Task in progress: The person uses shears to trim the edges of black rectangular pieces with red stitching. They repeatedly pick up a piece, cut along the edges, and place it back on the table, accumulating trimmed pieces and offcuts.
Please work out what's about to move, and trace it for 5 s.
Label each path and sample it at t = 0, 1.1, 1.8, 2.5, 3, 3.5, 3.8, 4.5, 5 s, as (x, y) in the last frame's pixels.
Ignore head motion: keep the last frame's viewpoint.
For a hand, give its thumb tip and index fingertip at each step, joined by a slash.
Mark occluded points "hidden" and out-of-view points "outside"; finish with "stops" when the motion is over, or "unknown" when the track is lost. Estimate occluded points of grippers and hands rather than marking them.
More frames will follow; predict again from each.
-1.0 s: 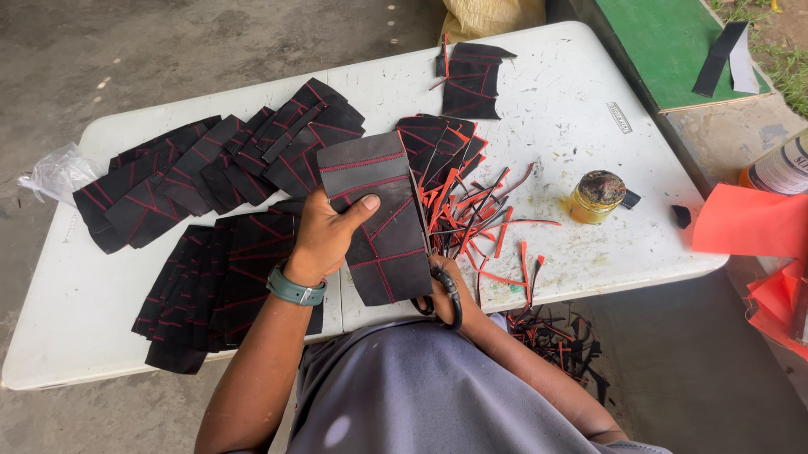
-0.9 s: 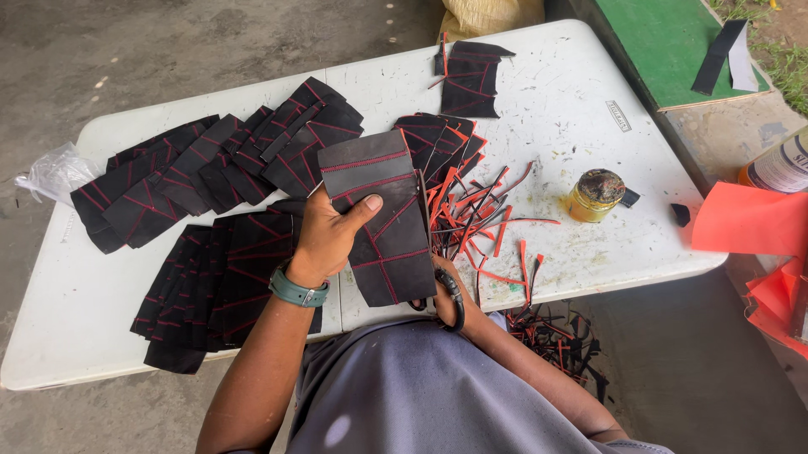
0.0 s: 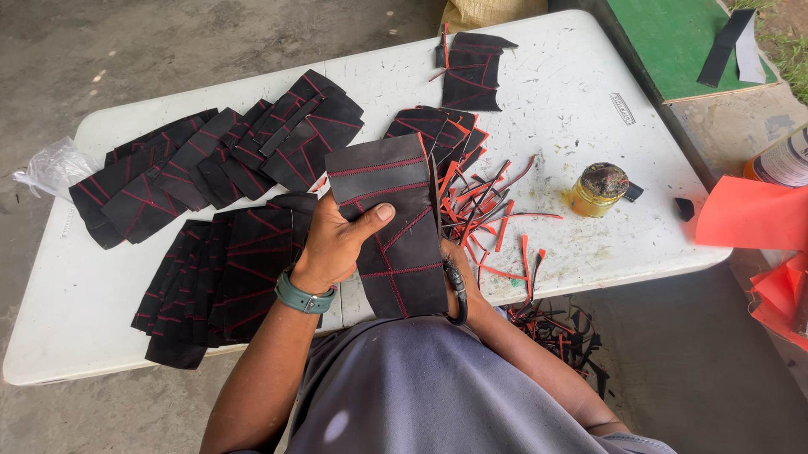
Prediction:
black-handled shears: (443, 236) (446, 228) (454, 222) (494, 217) (500, 220) (504, 217) (505, 215) (469, 212) (475, 197)
black red-stitched panel: (389, 227) (398, 247) (383, 238) (289, 249) (271, 286) stops
black red-stitched panel with orange backing: (417, 126) (417, 126) (417, 126) (417, 126) (417, 126) (417, 126) (379, 144) hidden (327, 222)
left hand: (391, 209)/(389, 176) (400, 229)/(403, 202) (383, 220)/(381, 187) (250, 278)/(236, 260) (380, 182)/(354, 160) (395, 182)/(368, 164) (392, 173)/(369, 155) (370, 209)/(351, 201) (399, 277)/(417, 237)
right hand: (411, 263)/(404, 251) (424, 246)/(415, 229) (430, 277)/(417, 245) (467, 233)/(468, 249) (471, 239)/(472, 252) (476, 232)/(475, 251) (476, 233)/(475, 249) (426, 244)/(436, 231) (450, 245)/(447, 234)

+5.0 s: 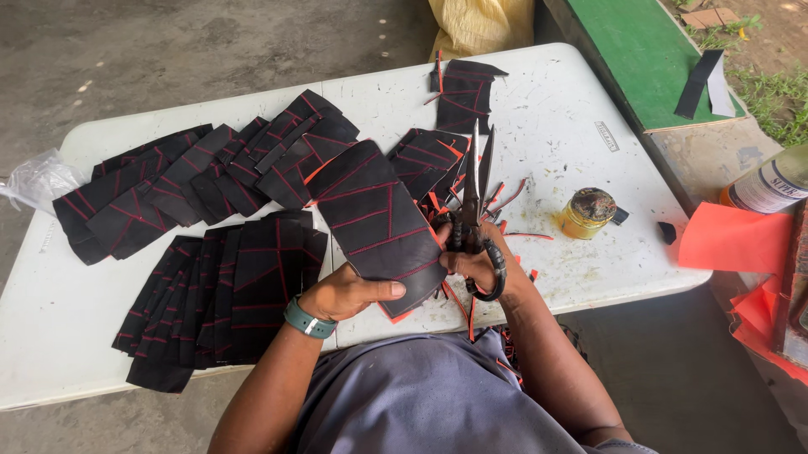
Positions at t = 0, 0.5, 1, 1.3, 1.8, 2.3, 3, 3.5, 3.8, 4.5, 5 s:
black-handled shears: (471, 214) (417, 245) (408, 247) (411, 247) (414, 248) (414, 240) (426, 241) (440, 233) (443, 237) (429, 246) (435, 244)
black red-stitched panel with orange backing: (375, 227) hidden (260, 208) (295, 205) (294, 207) (296, 201) (353, 207) (373, 225) (371, 218) hidden hidden
left hand: (398, 290)/(416, 251) (363, 209)/(350, 184) (382, 199)/(368, 178) (384, 197)/(375, 188) (387, 200)/(372, 181) (370, 196)/(360, 179) (385, 222)/(378, 204) (398, 246)/(391, 222) (396, 240)/(389, 214) (363, 204)/(359, 177) (366, 211)/(361, 184)
right hand: (447, 260)/(444, 249) (402, 279)/(401, 275) (396, 280)/(395, 268) (394, 272)/(400, 266) (399, 271)/(404, 276) (398, 265)/(401, 284) (404, 263)/(405, 278) (416, 259)/(414, 248) (421, 265)/(417, 278) (409, 282)/(414, 270) (409, 274)/(421, 276)

